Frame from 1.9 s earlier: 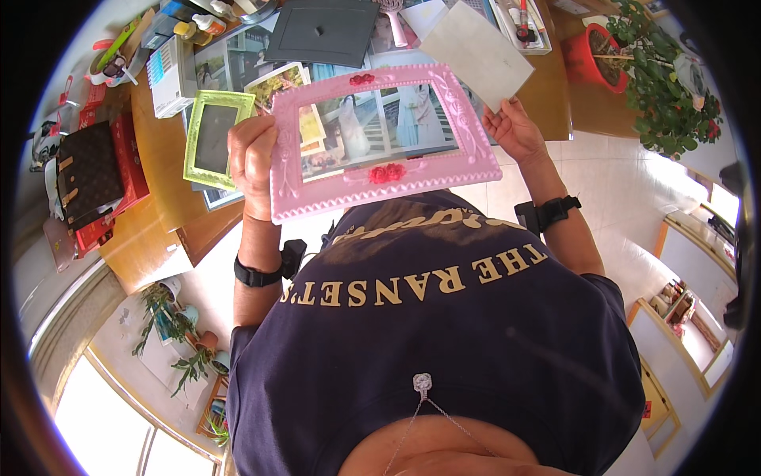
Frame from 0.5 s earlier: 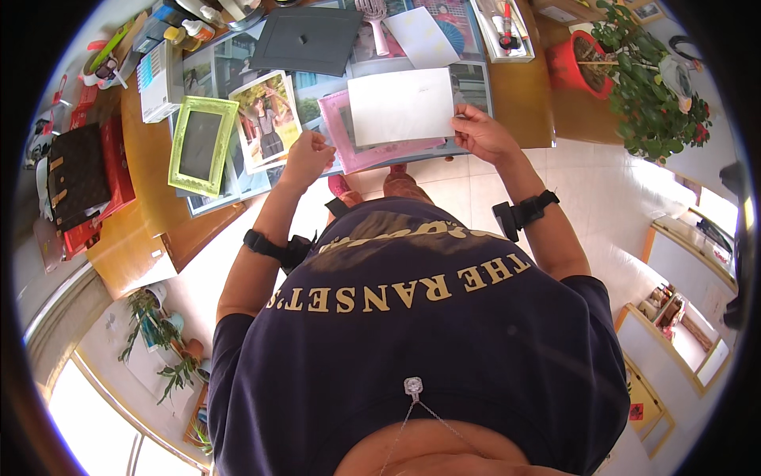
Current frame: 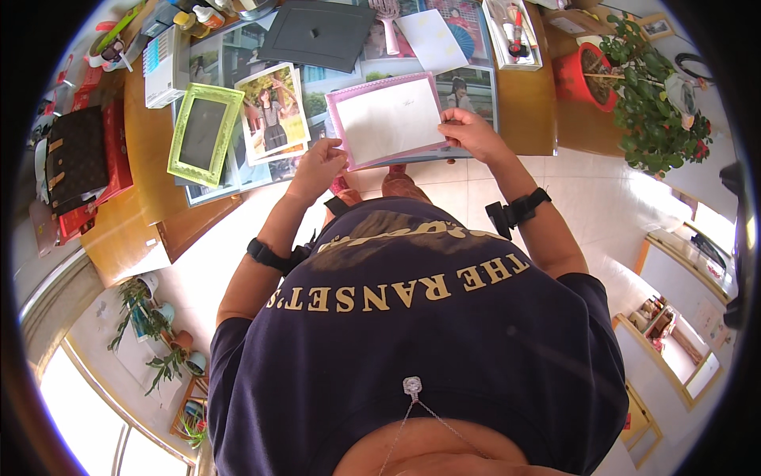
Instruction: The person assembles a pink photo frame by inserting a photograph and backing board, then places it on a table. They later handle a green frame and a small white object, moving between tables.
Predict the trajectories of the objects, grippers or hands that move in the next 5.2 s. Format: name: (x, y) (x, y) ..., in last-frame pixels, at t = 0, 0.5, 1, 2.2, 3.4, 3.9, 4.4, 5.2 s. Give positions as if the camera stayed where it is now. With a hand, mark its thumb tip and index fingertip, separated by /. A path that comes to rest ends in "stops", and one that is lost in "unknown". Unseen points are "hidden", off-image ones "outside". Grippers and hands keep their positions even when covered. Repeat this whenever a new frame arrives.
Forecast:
photo of a small child: (390, 121) (388, 119) (372, 111) (344, 206) (284, 139) (350, 130) (391, 144) (402, 115)
left hand: (341, 158)/(341, 145) (337, 146)/(338, 141) (316, 134)/(319, 156) (334, 218)/(327, 232) (232, 177)/(234, 200) (286, 155)/(296, 169) (353, 169)/(350, 177) (334, 134)/(339, 145)
right hand: (439, 127)/(438, 124) (437, 127)/(438, 123) (446, 108)/(435, 111) (370, 238)/(340, 227) (366, 235)/(333, 224) (412, 115)/(373, 120) (435, 143)/(434, 144) (460, 107)/(436, 102)

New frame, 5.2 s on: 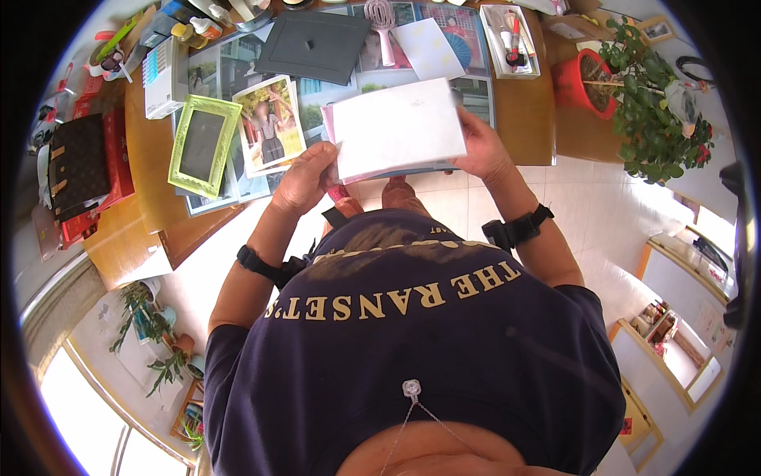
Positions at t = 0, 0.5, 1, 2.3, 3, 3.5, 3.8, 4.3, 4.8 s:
photo of a small child: (398, 127) (413, 165) (413, 168) (393, 126) (383, 129) (364, 135) (358, 143) stops
photo of a girl in a dark dress: (269, 124) (269, 124) (269, 124) (269, 124) (269, 124) (269, 124) (269, 124) (268, 121) (239, 135)
left hand: (330, 147)/(335, 158) (353, 171)/(346, 184) (354, 172)/(348, 188) (343, 153)/(336, 161) (346, 155)/(337, 159) (330, 163)/(317, 162) (281, 162)/(244, 152) (276, 151)/(254, 148) (233, 159)/(224, 157)
right hand: (456, 120)/(432, 114) (388, 164)/(374, 123) (394, 174)/(377, 135) (427, 114)/(431, 104) (424, 115)/(433, 105) (432, 118)/(442, 109) (439, 127)/(447, 117) (436, 130)/(441, 121) (413, 131)/(417, 122)

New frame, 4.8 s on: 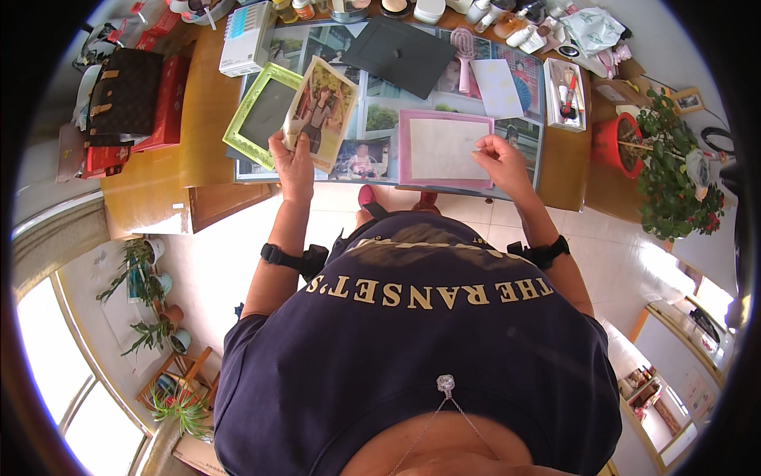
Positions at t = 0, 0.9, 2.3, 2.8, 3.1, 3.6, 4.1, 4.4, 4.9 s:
photo of a girl in a dark dress: (322, 112) (374, 149) (426, 153) (445, 151) (442, 148) stops
left hand: (301, 135)/(291, 131) (347, 168)/(357, 155) (382, 163)/(388, 157) (407, 143)/(400, 134) (402, 140)/(393, 130) (397, 162)/(395, 142) (404, 172)/(397, 136) stops
right hand: (474, 155)/(478, 148) (377, 120)/(377, 138) (471, 159)/(462, 157) (483, 165)/(486, 166) (478, 162)/(486, 160) (495, 163)/(497, 156) (491, 183)/(489, 178) stops

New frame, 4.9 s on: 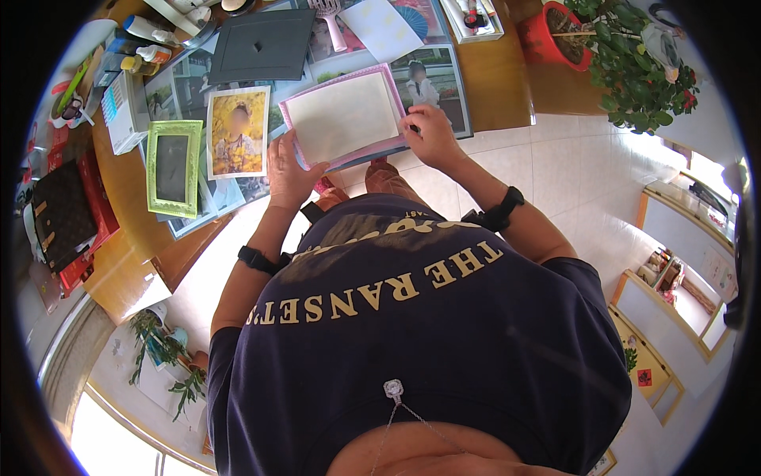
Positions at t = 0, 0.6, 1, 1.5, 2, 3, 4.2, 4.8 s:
black backing board: (260, 46) (260, 46) (260, 46) (260, 46) (260, 46) (261, 45) (343, 128) (352, 127)
left hand: (322, 163)/(296, 130) (323, 163)/(295, 129) (324, 164)/(299, 141) (326, 168)/(304, 153) (281, 136)/(269, 132) (276, 188)/(272, 187) (295, 156)/(294, 161) (304, 155)/(303, 160)
right hand: (409, 130)/(405, 123) (403, 124)/(403, 115) (396, 136)/(395, 97) (400, 132)/(396, 95) (401, 124)/(402, 92) (301, 45)/(305, 43) (397, 124)/(401, 107) (409, 124)/(409, 100)

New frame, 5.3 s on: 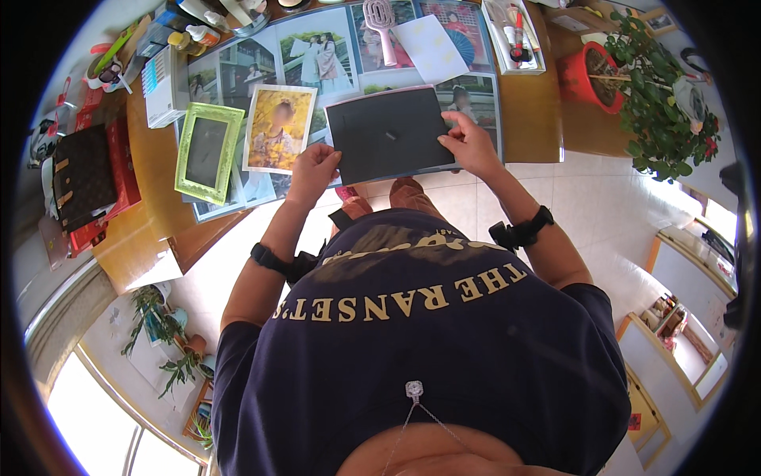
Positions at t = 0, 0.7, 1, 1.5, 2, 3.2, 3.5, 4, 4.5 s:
pink photo frame: (383, 92) (383, 92) (383, 92) (383, 92) (385, 128) stops
left hand: (338, 152)/(337, 157) (338, 150)/(334, 153) (338, 149)/(333, 154) (341, 147)/(333, 152) (340, 147)/(334, 152) (348, 163)/(341, 158) (352, 163)/(344, 158) (357, 161)/(349, 157) (342, 158)/(347, 161)
right hand: (442, 139)/(445, 117) (439, 138)/(441, 113) (438, 137)/(440, 112) (438, 136)/(441, 110) (435, 130)/(445, 109) (426, 148)/(429, 138) (423, 147)/(427, 144) (417, 152)/(424, 143) (427, 147)/(428, 145)

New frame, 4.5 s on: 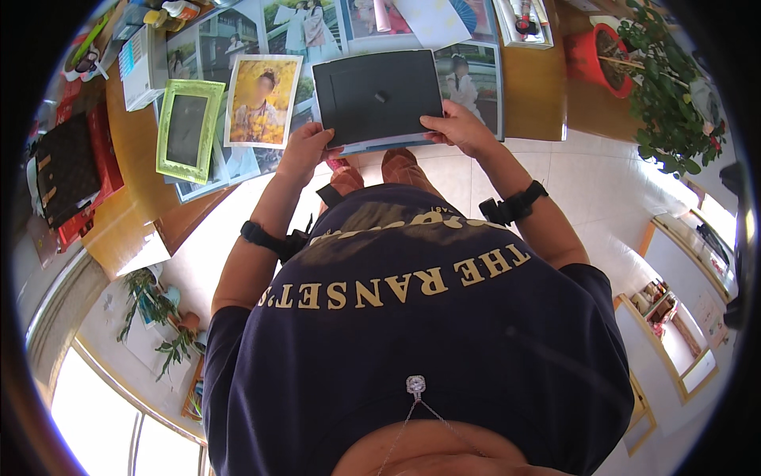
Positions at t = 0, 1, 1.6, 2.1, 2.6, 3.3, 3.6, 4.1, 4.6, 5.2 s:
pink photo frame: (378, 98) (380, 102) (380, 103) (380, 102) (386, 102) (370, 64) (325, 57) (329, 24) (321, 24) (340, 93)
photo of a small child: hidden hidden hidden hidden hidden (373, 69) (328, 60) (330, 24) (323, 25) (342, 93)
left hand: (330, 129)/(336, 132) (326, 131)/(332, 133) (327, 131)/(333, 133) (327, 129)/(333, 131) (333, 130)/(338, 130) (311, 148)/(348, 145) (295, 140)/(313, 142) (298, 118)/(308, 92) (287, 103)/(294, 87) (293, 141)/(304, 128)
right hand: (422, 117)/(423, 116) (432, 95)/(425, 99) (427, 85)/(425, 90) (430, 117)/(426, 109) (440, 111)/(432, 105) (414, 55)/(390, 42) (398, 50)/(381, 45) (388, 43)/(377, 30) (403, 42)/(393, 31) (417, 90)/(408, 85)

